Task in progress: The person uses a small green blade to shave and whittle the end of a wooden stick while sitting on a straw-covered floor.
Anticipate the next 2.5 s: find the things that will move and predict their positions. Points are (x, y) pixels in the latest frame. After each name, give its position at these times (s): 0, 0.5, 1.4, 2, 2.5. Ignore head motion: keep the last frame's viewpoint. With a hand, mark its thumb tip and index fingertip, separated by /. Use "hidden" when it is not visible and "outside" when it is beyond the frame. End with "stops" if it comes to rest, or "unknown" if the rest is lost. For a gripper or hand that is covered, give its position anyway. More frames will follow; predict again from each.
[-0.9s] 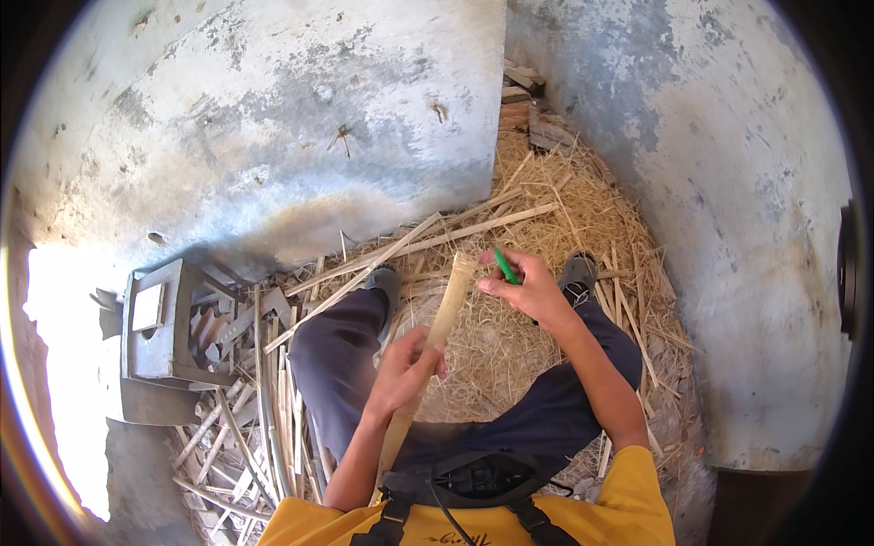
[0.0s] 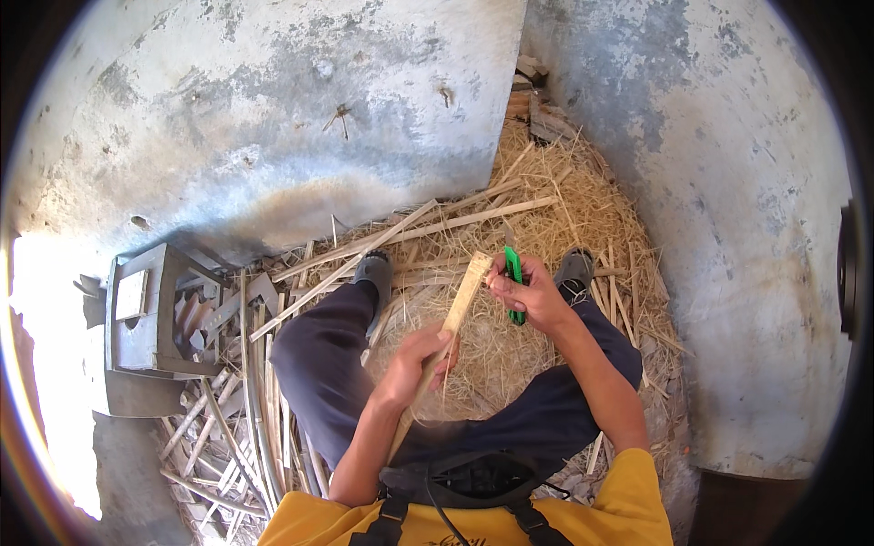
flat pale wooden stick: (441, 344) (418, 338) (421, 343) (430, 348) (431, 346)
green utility knife: (515, 283) (547, 249) (498, 294) (492, 292) (490, 288)
left hand: (445, 327)/(449, 351) (425, 319)/(433, 339) (446, 330)/(449, 335) (456, 348)/(453, 355) (460, 347)/(458, 350)
right hand: (492, 280)/(487, 280) (520, 255)/(530, 233) (482, 309)/(488, 289) (476, 305)/(483, 282) (473, 296)/(482, 278)

